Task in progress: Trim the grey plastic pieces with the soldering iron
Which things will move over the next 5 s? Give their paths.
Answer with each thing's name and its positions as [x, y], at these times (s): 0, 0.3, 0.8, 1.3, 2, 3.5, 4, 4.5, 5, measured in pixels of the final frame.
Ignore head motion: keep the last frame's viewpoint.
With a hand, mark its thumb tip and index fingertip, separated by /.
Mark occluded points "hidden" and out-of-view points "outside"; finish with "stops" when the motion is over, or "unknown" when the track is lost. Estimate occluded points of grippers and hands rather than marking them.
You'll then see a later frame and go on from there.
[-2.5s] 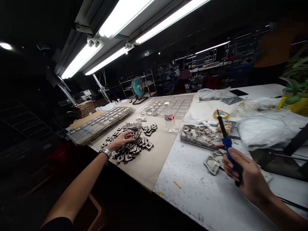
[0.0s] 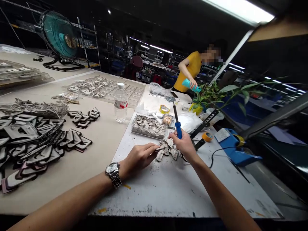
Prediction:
blue-handled soldering iron: [178, 125] [168, 116] [158, 113] [167, 113] [159, 117] [165, 137] stops
grey plastic piece with black rim: [158, 149] [157, 149] [157, 148] [157, 145] [150, 141] [155, 146] [155, 143] stops
left hand: [156, 151]/[162, 148] [156, 151]/[160, 148] [156, 151]/[159, 149] [156, 148]/[157, 147] [154, 142]/[153, 146] [158, 145]/[157, 148] stops
right hand: [168, 132]/[175, 136] [164, 126]/[167, 125] [156, 124]/[160, 121] [156, 124]/[166, 121] [157, 129]/[162, 126] [156, 144]/[161, 147] stops

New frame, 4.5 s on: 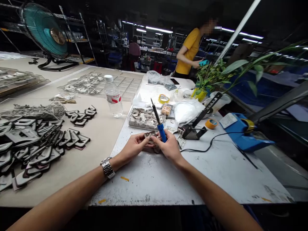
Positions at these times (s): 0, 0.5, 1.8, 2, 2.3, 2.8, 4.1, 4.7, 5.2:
blue-handled soldering iron: [160, 128] [160, 127] [171, 123] [173, 122] [162, 161] [159, 165] [159, 164] [160, 167] [159, 167]
grey plastic piece with black rim: [150, 135] [150, 136] [149, 138] [145, 141] [134, 142] stops
left hand: [154, 137]/[153, 141] [154, 138]/[153, 140] [153, 137]/[147, 142] [148, 139]/[142, 145] [138, 140]/[133, 146] [138, 145]/[134, 149] [138, 146]/[133, 151] [138, 144]/[132, 150] [136, 145]/[132, 150]

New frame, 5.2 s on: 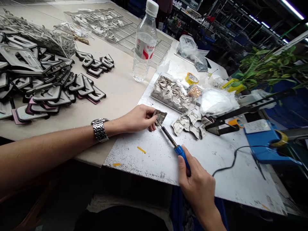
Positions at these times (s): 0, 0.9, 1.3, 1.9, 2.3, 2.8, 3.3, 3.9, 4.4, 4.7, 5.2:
blue-handled soldering iron: [179, 150] [179, 150] [179, 150] [179, 150] [183, 151] [200, 151] [203, 150] [192, 149] [181, 149] stops
grey plastic piece with black rim: [159, 117] [158, 115] [159, 116] [159, 116] [158, 116] [163, 114] [165, 132] [163, 114] [161, 117] stops
left hand: [160, 119]/[155, 123] [159, 117]/[157, 122] [159, 117]/[157, 122] [161, 119]/[158, 124] [162, 119]/[156, 123] [168, 114]/[159, 119] [171, 131]/[160, 132] [168, 116]/[159, 122] stops
right hand: [181, 158]/[183, 145] [181, 158]/[182, 146] [181, 157]/[183, 146] [181, 158]/[183, 145] [185, 159]/[185, 148] [198, 159]/[195, 151] [203, 158]/[200, 151] [194, 157]/[193, 148] [184, 156]/[187, 144] stops

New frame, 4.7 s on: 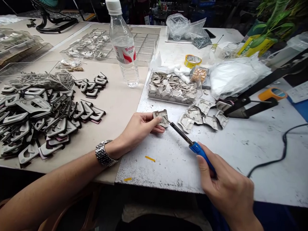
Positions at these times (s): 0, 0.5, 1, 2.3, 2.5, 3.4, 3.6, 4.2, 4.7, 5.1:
blue-handled soldering iron: [195, 148] [195, 147] [194, 147] [218, 107] [223, 100] [223, 100] [226, 99] [229, 97] [222, 99] [215, 101]
grey plastic piece with black rim: [161, 119] [161, 119] [161, 118] [91, 83] [63, 83] hidden hidden hidden hidden hidden
grey plastic piece with black rim: hidden hidden hidden hidden hidden [78, 85] [74, 78] [199, 119] [195, 120] [194, 120]
left hand: [167, 117]/[160, 126] [167, 117]/[159, 126] [166, 117]/[159, 126] [108, 89]/[110, 82] [77, 89]/[66, 73] [85, 91]/[86, 78] [81, 88]/[83, 72] [195, 128]/[217, 111] [189, 126]/[210, 110] [190, 129]/[209, 111]

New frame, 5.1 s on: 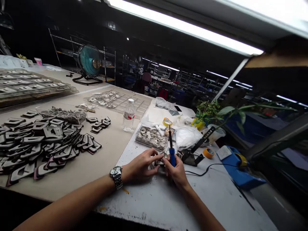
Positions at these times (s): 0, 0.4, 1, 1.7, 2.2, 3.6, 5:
blue-handled soldering iron: [172, 151] [173, 152] [173, 152] [173, 129] [164, 128] [172, 149] [170, 150]
grey plastic piece with black rim: [161, 162] [162, 161] [164, 164] [159, 158] stops
left hand: [159, 168]/[168, 156] [155, 163]/[166, 157] [158, 167]/[168, 162] [156, 161]/[163, 158] [158, 157]/[159, 162] [161, 156]/[161, 162] [162, 157]/[159, 162]
right hand: [164, 158]/[169, 161] [165, 158]/[170, 161] [165, 157]/[171, 162] [164, 139]/[168, 139] [159, 139]/[164, 137] [160, 156]/[167, 157] [159, 157]/[164, 156]

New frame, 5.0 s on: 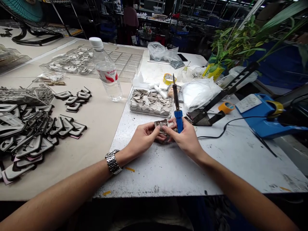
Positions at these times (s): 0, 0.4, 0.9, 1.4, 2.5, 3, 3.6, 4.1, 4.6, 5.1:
blue-handled soldering iron: [178, 114] [177, 115] [176, 115] [176, 115] [180, 114] [179, 114] [182, 110] [179, 145] [170, 155] [169, 155]
grey plastic piece with black rim: [161, 126] [161, 126] [162, 126] [161, 127] [159, 125] [159, 125] [160, 126] [138, 126] [143, 131] [143, 131]
left hand: [167, 126]/[163, 132] [166, 126]/[162, 132] [166, 126]/[163, 132] [166, 127]/[163, 132] [163, 123]/[163, 128] [164, 124]/[161, 130] [164, 124]/[160, 131] [144, 124]/[138, 133] [146, 130]/[144, 137] [145, 131]/[145, 137]
right hand: [162, 126]/[169, 123] [162, 128]/[168, 124] [161, 129]/[169, 125] [162, 128]/[174, 128] [165, 126]/[176, 126] [164, 126]/[175, 127] [172, 119]/[175, 117] [183, 152]/[179, 149] [173, 164]/[173, 151] [170, 162]/[171, 150]

